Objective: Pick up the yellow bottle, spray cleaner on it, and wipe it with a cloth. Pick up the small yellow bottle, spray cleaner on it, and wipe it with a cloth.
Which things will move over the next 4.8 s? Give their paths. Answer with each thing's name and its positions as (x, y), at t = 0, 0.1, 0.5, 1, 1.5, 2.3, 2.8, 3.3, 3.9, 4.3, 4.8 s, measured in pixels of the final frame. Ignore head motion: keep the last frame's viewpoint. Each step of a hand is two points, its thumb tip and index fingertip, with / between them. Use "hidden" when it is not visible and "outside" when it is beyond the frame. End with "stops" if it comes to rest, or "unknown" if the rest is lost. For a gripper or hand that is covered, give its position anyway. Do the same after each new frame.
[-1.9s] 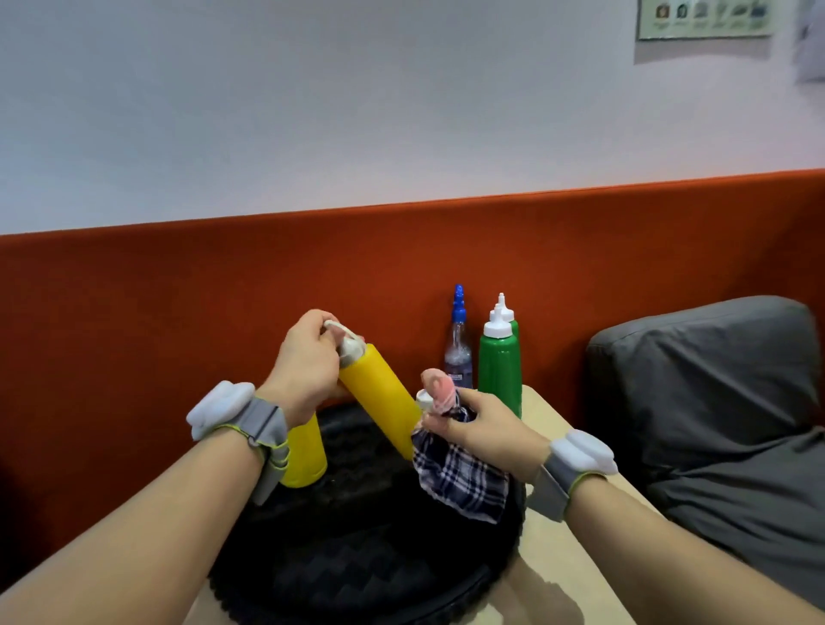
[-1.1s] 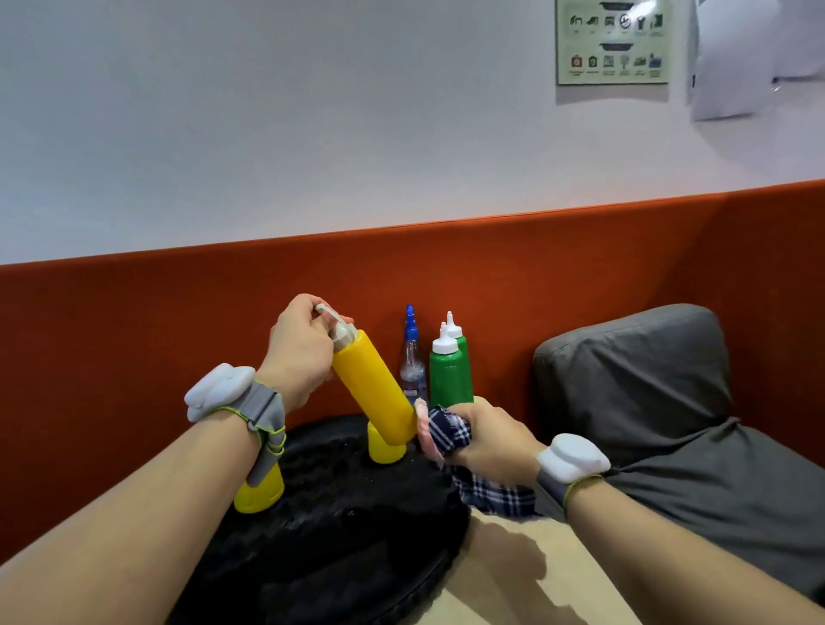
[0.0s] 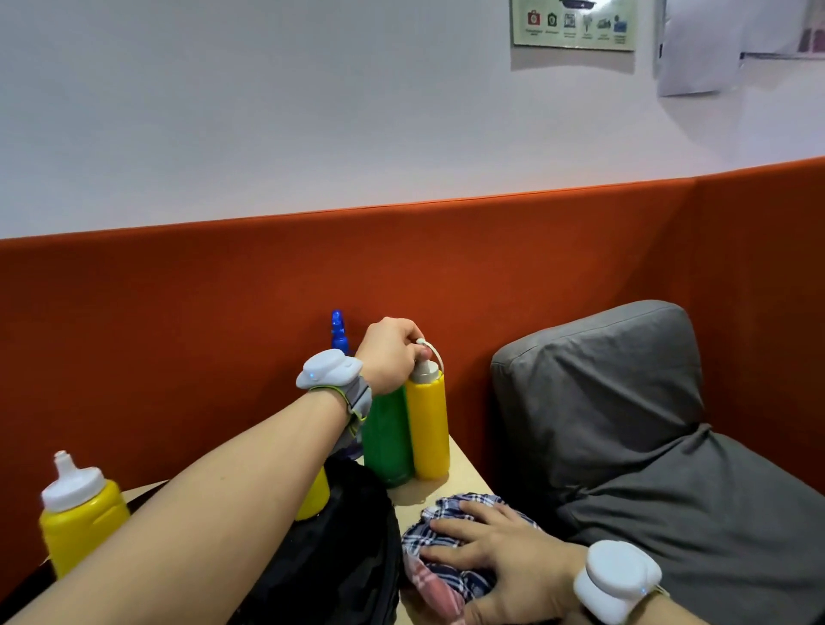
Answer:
small yellow squeeze bottle: (313, 492) (313, 492) (313, 492) (313, 492) (313, 492) (285, 441) (251, 473) (215, 611) (226, 589) (257, 521) (269, 495)
spray bottle with blue trigger: (342, 387) (342, 387) (342, 387) (342, 387) (342, 387) (342, 387) (294, 380) (384, 610) (390, 601) (304, 420) (303, 399)
plaid cloth: (458, 548) (454, 546) (456, 541) (477, 550) (484, 523) stops
left hand: (426, 354)/(426, 354) (427, 357)/(428, 356) (428, 357)/(423, 346) (398, 348)/(392, 353) (311, 437)/(285, 393) (305, 429)/(279, 403) (274, 468)/(250, 421) outside/(217, 540) (238, 593)/(221, 537) (268, 513)/(248, 484) (281, 496)/(254, 463)
right hand: outside/(411, 555) (451, 616)/(413, 564) (435, 599)/(403, 540) outside/(396, 544) (369, 502)/(367, 437) (306, 349)/(349, 312) (270, 328)/(279, 290) (205, 551)/(206, 550) (224, 545)/(249, 550) (220, 326)/(241, 332) (266, 340)/(282, 335)

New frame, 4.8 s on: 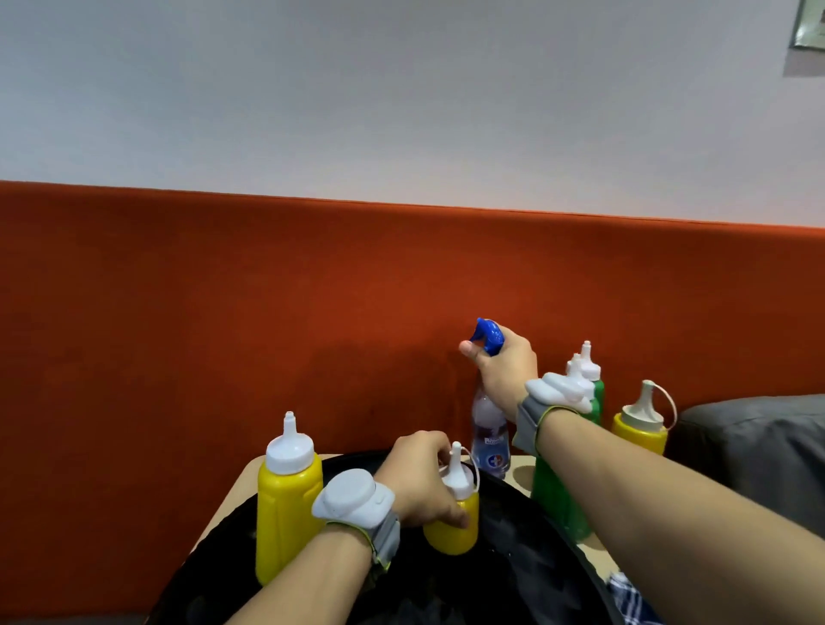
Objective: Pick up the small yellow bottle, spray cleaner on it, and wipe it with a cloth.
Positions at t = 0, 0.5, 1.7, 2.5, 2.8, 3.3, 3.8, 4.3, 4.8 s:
small yellow squeeze bottle: (454, 513) (457, 523) outside outside outside outside outside outside outside
plaid cloth: (629, 603) (629, 603) (634, 621) (510, 592) (536, 580) (530, 610) (500, 582) (491, 600) (477, 573)
left hand: (471, 519)/(448, 473) (473, 529)/(451, 480) outside/(497, 595) outside/(473, 597) outside/(477, 583) outside/(446, 584) outside/(454, 597) outside/(446, 605) outside/(461, 598)
right hand: (461, 340)/(475, 337) (475, 339)/(507, 303) outside outside/(495, 568) outside/(514, 542) outside/(503, 573) outside/(469, 551) outside/(479, 567) outside/(454, 556)

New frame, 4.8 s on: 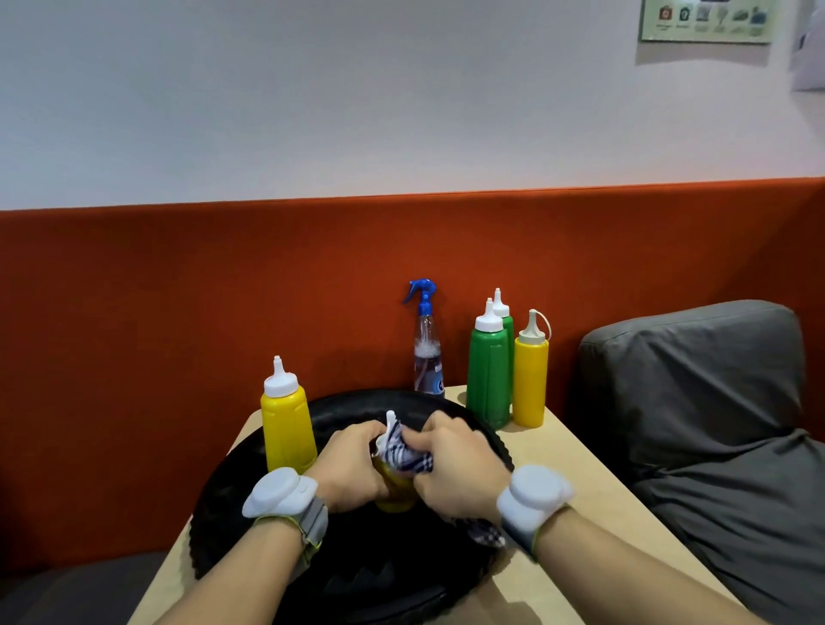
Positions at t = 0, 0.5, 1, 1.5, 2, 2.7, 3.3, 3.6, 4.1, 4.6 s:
small yellow squeeze bottle: (394, 475) (392, 476) (387, 473) (388, 473) (382, 474) (377, 474) (332, 468) (323, 463) (299, 484) (311, 471)
plaid cloth: (432, 470) (435, 471) (429, 488) (439, 488) (420, 485) (453, 494) (400, 515) (367, 510) (344, 528) (366, 530)
left hand: (407, 486)/(398, 452) (411, 493)/(384, 454) (399, 490)/(391, 450) (392, 490)/(389, 444) (393, 483)/(380, 452) (382, 442)/(393, 428) (310, 438)/(308, 441) (314, 429)/(309, 436) (279, 426)/(270, 449) (304, 419)/(278, 455)
right hand: (413, 468)/(391, 428) (421, 457)/(399, 408) (422, 472)/(397, 434) (423, 460)/(398, 420) (407, 463)/(382, 422) (427, 449)/(406, 441) (360, 486)/(357, 430) (343, 482)/(349, 431) (304, 478)/(305, 428) (356, 479)/(350, 432)

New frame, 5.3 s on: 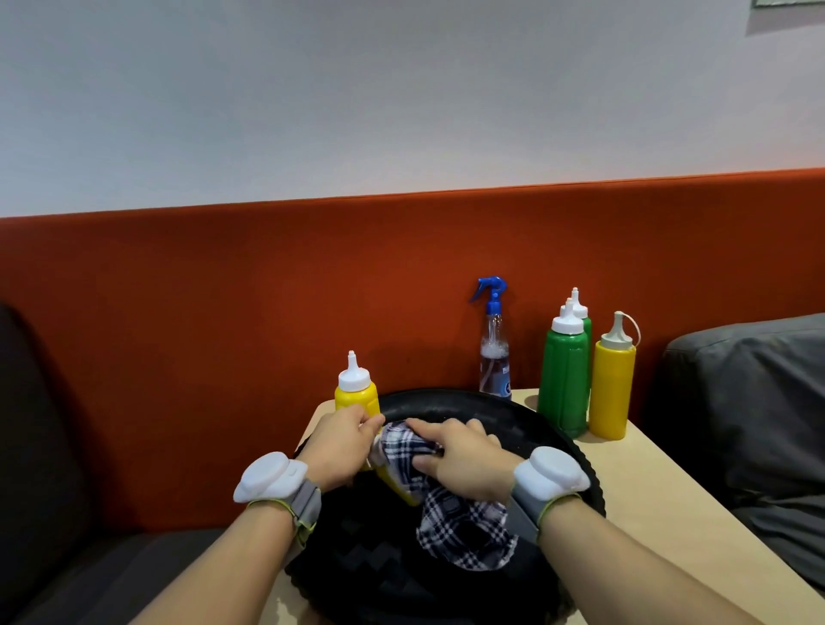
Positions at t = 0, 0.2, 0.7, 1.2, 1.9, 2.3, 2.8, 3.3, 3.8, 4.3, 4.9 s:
small yellow squeeze bottle: (391, 473) (380, 468) (388, 461) (397, 453) (411, 480) (419, 486) (427, 415) (478, 406) (465, 407) (458, 428) (573, 407)
plaid cloth: (451, 509) (434, 514) (445, 508) (447, 512) (510, 511) (489, 512) (460, 488) (499, 499) (561, 500) (581, 560) (668, 552)
left hand: (378, 412)/(363, 439) (366, 426)/(370, 438) (381, 423)/(377, 439) (393, 410)/(373, 440) (437, 412)/(396, 428) (437, 478)/(423, 436) (446, 419)/(427, 381) (494, 419)/(472, 370) (488, 418)/(451, 365) (481, 437)/(453, 390) (592, 423)/(565, 379)
right hand: (412, 457)/(404, 414) (403, 463)/(398, 419) (410, 463)/(410, 417) (428, 480)/(421, 424) (484, 475)/(459, 474) (453, 465)/(437, 445) (451, 440)/(443, 386) (507, 460)/(474, 428) (537, 482)/(504, 434) (546, 522)/(528, 502) (668, 545)/(627, 484)

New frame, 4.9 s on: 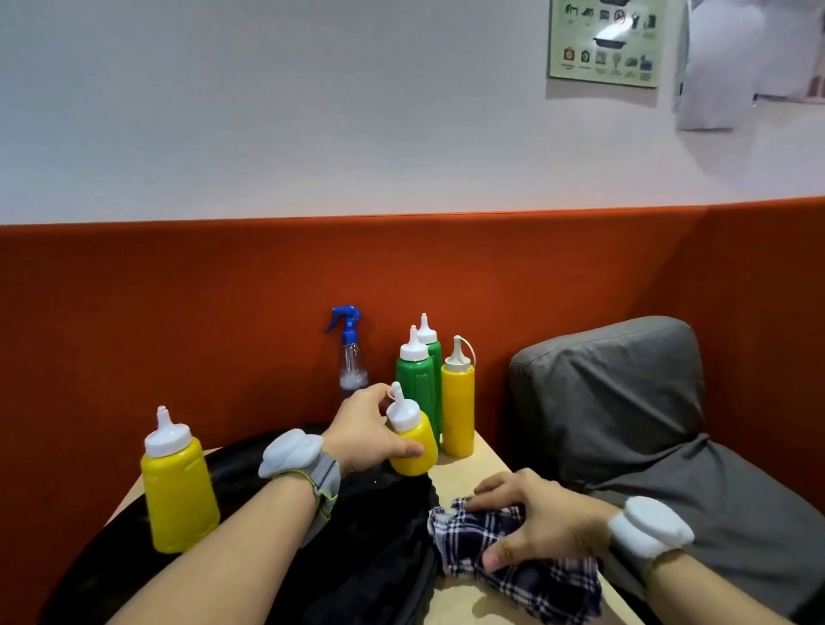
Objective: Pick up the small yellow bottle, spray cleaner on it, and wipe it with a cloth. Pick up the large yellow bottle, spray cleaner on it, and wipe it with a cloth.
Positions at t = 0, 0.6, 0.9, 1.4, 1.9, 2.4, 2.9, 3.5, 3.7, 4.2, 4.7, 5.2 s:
small yellow squeeze bottle: (410, 438) (444, 454) (436, 458) stops
large yellow squeeze bottle: (179, 490) (179, 490) (179, 490) (179, 490) (248, 450) (263, 446) (255, 509) (271, 506) (273, 482) (289, 434) (291, 429) (305, 465)
spray bottle with blue trigger: (352, 369) (352, 369) (352, 369) (352, 369) (352, 369) (351, 379) (387, 471) (416, 513) (414, 477) (357, 363) (366, 375) (361, 383)
plaid cloth: (513, 557) (500, 559) (500, 528) stops
left hand: (427, 452)/(406, 408) (458, 464)/(433, 416) (398, 415)/(383, 397) (211, 433)/(140, 387) (271, 447)/(248, 415) (284, 453)/(266, 419) (278, 508)/(263, 459) (294, 505)/(281, 450) (298, 481)/(287, 427) (309, 435)/(297, 397) (308, 436)/(298, 396) (323, 473)/(304, 422)
right hand: (481, 570)/(460, 507) (468, 554)/(454, 526) (423, 494)/(425, 477) (309, 418)/(325, 393) (323, 367)/(374, 335) (331, 346)/(349, 338) (325, 405)/(298, 392) (336, 479)/(310, 473) (345, 426)/(321, 424) (313, 332)/(337, 315) (337, 330)/(369, 316) (333, 367)/(346, 349)

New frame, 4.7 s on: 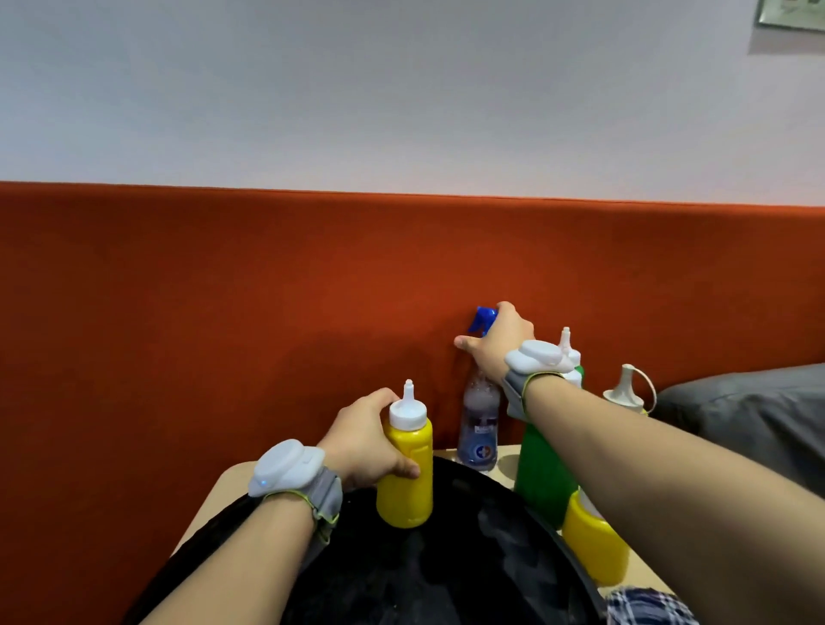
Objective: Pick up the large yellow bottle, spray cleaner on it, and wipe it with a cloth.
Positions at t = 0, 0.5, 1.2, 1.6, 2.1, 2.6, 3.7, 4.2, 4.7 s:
large yellow squeeze bottle: (406, 465) (451, 539) outside outside outside outside outside outside outside
spray bottle with blue trigger: (481, 397) (506, 418) stops
plaid cloth: (647, 608) (647, 608) (604, 586) (507, 520) (469, 525) (483, 546) (452, 518) (492, 561) (446, 526)
left hand: (422, 474)/(408, 417) (474, 558)/(439, 469) outside/(448, 598) outside/(456, 584) outside/(457, 555) outside/(426, 593) outside/(423, 593) outside/(418, 584) outside/(425, 600)
right hand: (455, 338)/(492, 324) (490, 398)/(497, 371) outside outside/(509, 524) outside/(456, 533) outside/(462, 550) outside/(450, 521) outside/(494, 559) outside/(461, 514)

